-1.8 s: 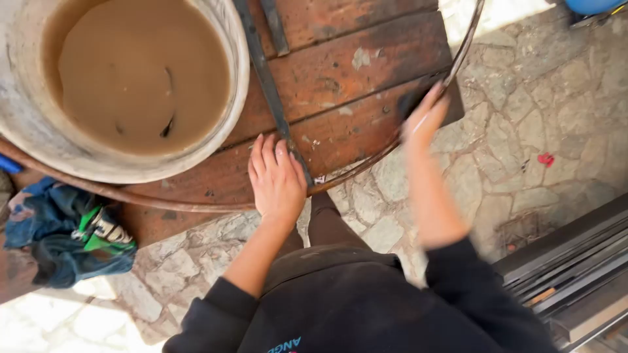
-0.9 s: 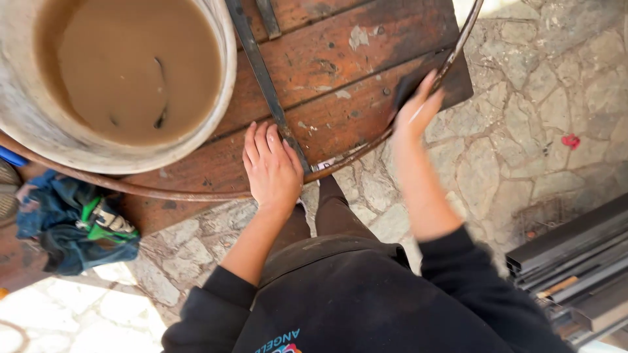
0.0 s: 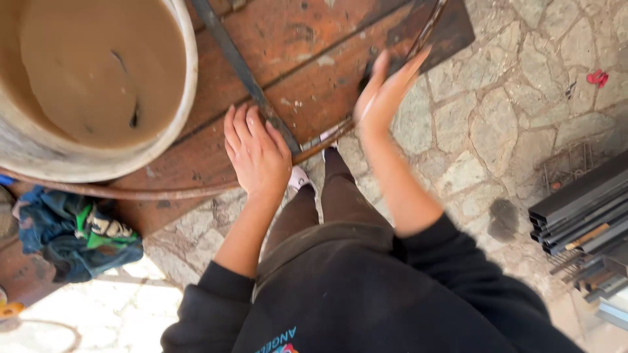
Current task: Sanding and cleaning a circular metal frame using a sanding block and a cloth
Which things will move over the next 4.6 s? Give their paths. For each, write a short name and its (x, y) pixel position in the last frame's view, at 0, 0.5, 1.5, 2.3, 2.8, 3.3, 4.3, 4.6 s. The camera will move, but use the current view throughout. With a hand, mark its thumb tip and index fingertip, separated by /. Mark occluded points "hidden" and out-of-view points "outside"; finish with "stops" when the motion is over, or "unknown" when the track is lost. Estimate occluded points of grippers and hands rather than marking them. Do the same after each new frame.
black sandpaper sheet: (378, 75) (385, 80) (400, 90) (409, 43) (387, 81) (316, 138) (317, 134) (320, 130)
left hand: (266, 123)/(256, 107) (265, 122)/(253, 105) (268, 125)/(257, 112) (273, 120)/(257, 105) (280, 125)/(264, 110) (278, 133)/(262, 106) (268, 135)/(252, 111) (267, 135)/(251, 112)

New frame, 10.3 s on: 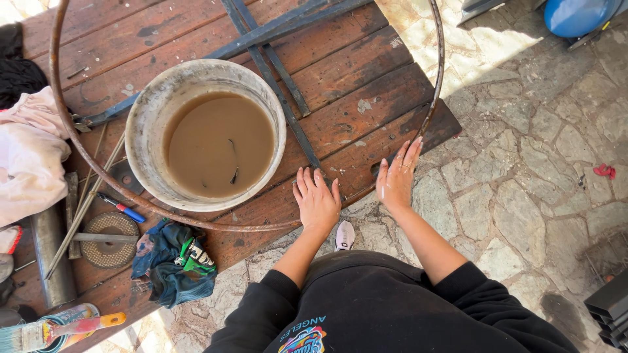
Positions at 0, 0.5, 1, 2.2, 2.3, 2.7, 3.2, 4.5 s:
black sandpaper sheet: (380, 169) (387, 163) (415, 119) (416, 120) (416, 121) (417, 120) stops
right hand: (386, 159)/(408, 139) (388, 153)/(408, 133) (414, 116)/(434, 90) (416, 118)/(435, 90) (416, 118)/(435, 91) (416, 118)/(435, 91) (417, 117)/(435, 90) (421, 113)/(439, 89)

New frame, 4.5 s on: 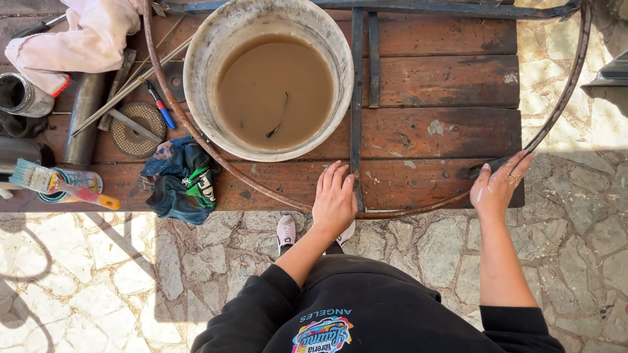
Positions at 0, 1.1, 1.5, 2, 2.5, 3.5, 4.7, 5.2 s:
black sandpaper sheet: (485, 169) (489, 166) (476, 176) (495, 163) (507, 164) (515, 168) (463, 205) (434, 223)
right hand: (489, 165)/(525, 152) (497, 160)/(536, 144) (481, 169)/(509, 153) (488, 158)/(523, 140) (531, 155)/(526, 150) (567, 158)/(527, 155) (529, 226)/(502, 256) (487, 232)/(463, 259)

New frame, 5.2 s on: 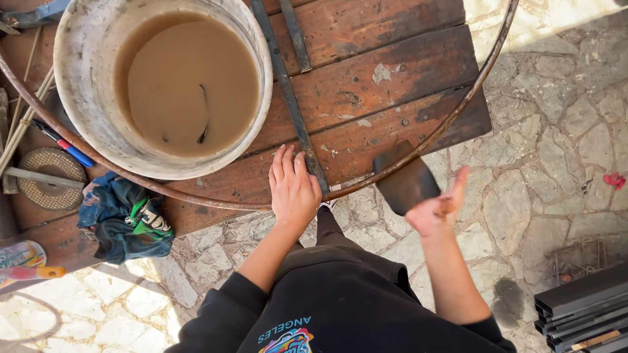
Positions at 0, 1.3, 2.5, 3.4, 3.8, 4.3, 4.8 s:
black sandpaper sheet: (405, 178) (370, 203) (415, 158) (390, 174) (380, 187) (376, 179) (368, 183)
left hand: (307, 177)/(304, 156) (309, 180)/(303, 151) (309, 181)/(302, 150) (300, 174)/(297, 151) (303, 172)/(297, 151) (302, 171)/(293, 148) (301, 172)/(291, 148)
right hand: (460, 173)/(441, 207) (426, 210)/(404, 241) (402, 165)/(406, 141) (351, 206)/(358, 177) (358, 203)/(362, 176) (345, 200)/(360, 187) (335, 187)/(351, 195)

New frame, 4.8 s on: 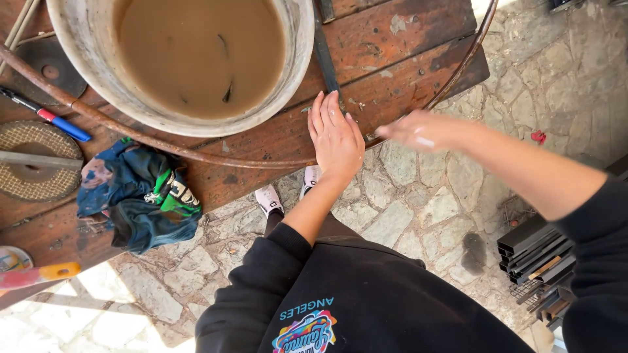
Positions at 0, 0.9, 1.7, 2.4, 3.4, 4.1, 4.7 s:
black sandpaper sheet: (404, 126) (390, 135) (383, 157) (386, 153) (419, 132) (466, 66) (469, 51)
left hand: (345, 117)/(334, 92) (341, 119)/(333, 96) (346, 118)/(342, 101) (349, 118)/(345, 102) (343, 112)/(338, 95) (337, 109)/(329, 92) (337, 108)/(328, 93)
right hand: (377, 131)/(384, 142) (396, 138)/(391, 117) (412, 139)/(393, 130) (418, 140)/(390, 134) (459, 111)/(417, 110) (489, 53)/(472, 56) (498, 30)/(475, 32)

